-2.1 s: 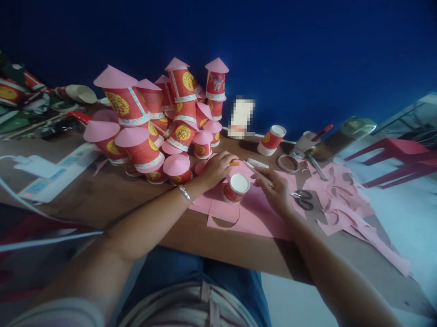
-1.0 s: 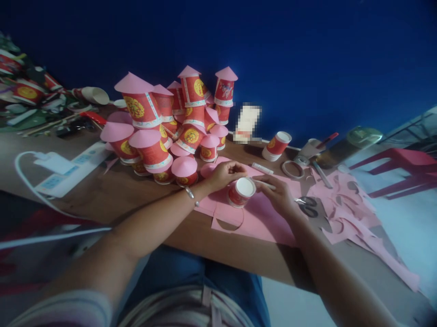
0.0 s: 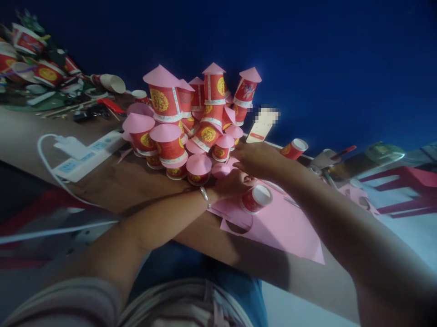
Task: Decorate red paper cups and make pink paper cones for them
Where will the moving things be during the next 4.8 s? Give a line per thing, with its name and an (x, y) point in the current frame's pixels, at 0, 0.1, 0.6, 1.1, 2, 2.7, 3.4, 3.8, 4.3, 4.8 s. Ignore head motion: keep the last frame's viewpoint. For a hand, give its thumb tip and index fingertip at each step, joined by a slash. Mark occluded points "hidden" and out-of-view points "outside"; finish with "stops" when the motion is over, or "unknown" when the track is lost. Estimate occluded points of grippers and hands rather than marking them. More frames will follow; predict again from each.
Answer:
red paper cup: (257, 198) (257, 198) (257, 198) (257, 198) (257, 198) (257, 198) (257, 198) (257, 198) (254, 183) (254, 183)
white glue tube: (286, 176) (286, 176) (286, 176) (286, 176) (311, 186) (291, 181) (294, 180) (322, 182) (335, 183) (322, 184)
right hand: (237, 165)/(233, 161) (241, 160)/(238, 157) (297, 173)/(296, 176) (270, 173)/(267, 170) (280, 177)/(275, 175) (280, 177)/(272, 185) (280, 177)/(273, 184) (312, 170)/(297, 175) (286, 177)/(285, 177) (276, 181)/(276, 182)

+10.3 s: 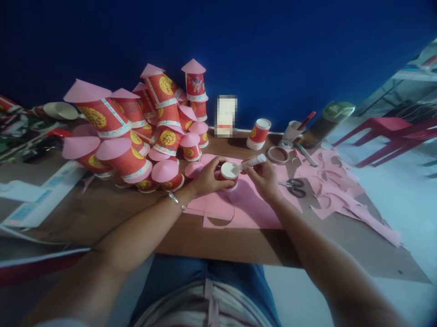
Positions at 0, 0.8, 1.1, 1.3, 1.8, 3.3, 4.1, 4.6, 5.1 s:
red paper cup: (229, 175) (229, 175) (230, 175) (229, 175) (229, 176) (229, 177) (228, 177) (228, 179) (223, 189)
white glue tube: (254, 161) (255, 161) (254, 161) (254, 161) (257, 159) (257, 161) (260, 158) (253, 160) (242, 157)
left hand: (234, 184)/(229, 164) (236, 186)/(230, 166) (235, 185)/(232, 166) (234, 184)/(232, 167) (236, 187)/(231, 167) (234, 186)/(235, 168) (234, 187)/(234, 167) (235, 189)/(235, 166) (228, 164)/(227, 156)
right hand: (242, 165)/(244, 164) (243, 165)/(245, 165) (242, 164)/(245, 164) (242, 164)/(244, 165) (245, 161)/(249, 163) (244, 164)/(246, 166) (251, 158)/(258, 156) (251, 159)/(254, 158) (249, 152)/(241, 157)

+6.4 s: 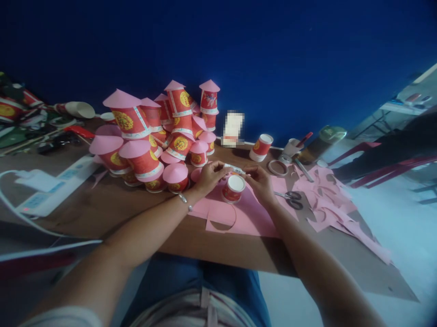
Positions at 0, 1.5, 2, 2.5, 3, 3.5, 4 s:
white glue tube: (235, 170) hidden (246, 178) stops
pink paper cone: (197, 174) hidden hidden (204, 160) (235, 156) (231, 159) (235, 163)
right hand: (241, 174)/(244, 172) (195, 178)/(198, 181) unknown

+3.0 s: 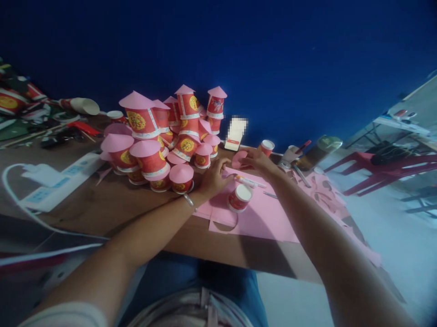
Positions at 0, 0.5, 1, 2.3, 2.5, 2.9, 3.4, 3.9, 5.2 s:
pink paper cone: (239, 160) (235, 162) (241, 167) (246, 193) (245, 193) (244, 187) (242, 184) stops
left hand: (233, 175)/(230, 165) (233, 171)/(232, 169) (237, 163)/(229, 169) (244, 187)/(231, 188) (243, 187)/(231, 188) (240, 182)/(232, 185) (239, 180)/(230, 183) (238, 180)/(229, 181) (234, 169)/(235, 159)
right hand: (237, 160)/(237, 151) (234, 161)/(233, 155) (248, 161)/(248, 165) (253, 189)/(254, 197) (253, 191)/(254, 198) (250, 185)/(251, 191) (249, 181)/(251, 187) (248, 180)/(251, 187) (252, 186)/(264, 164)

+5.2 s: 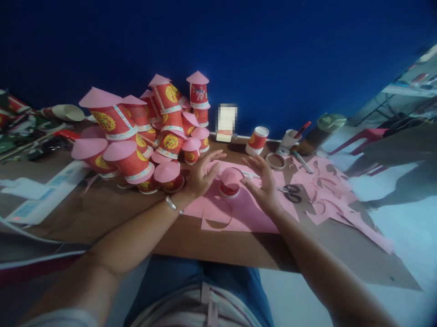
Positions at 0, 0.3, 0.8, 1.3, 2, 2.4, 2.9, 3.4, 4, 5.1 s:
left hand: (220, 163)/(222, 152) (226, 173)/(231, 163) (229, 176)/(232, 168) (228, 174)/(231, 162) (227, 167)/(227, 156) (230, 171)/(233, 167) (231, 184)/(235, 168) (232, 186)/(236, 168) (230, 177)/(234, 168) (231, 170)/(232, 168)
right hand: (241, 180)/(254, 155) (234, 185)/(247, 157) (232, 184)/(244, 158) stops

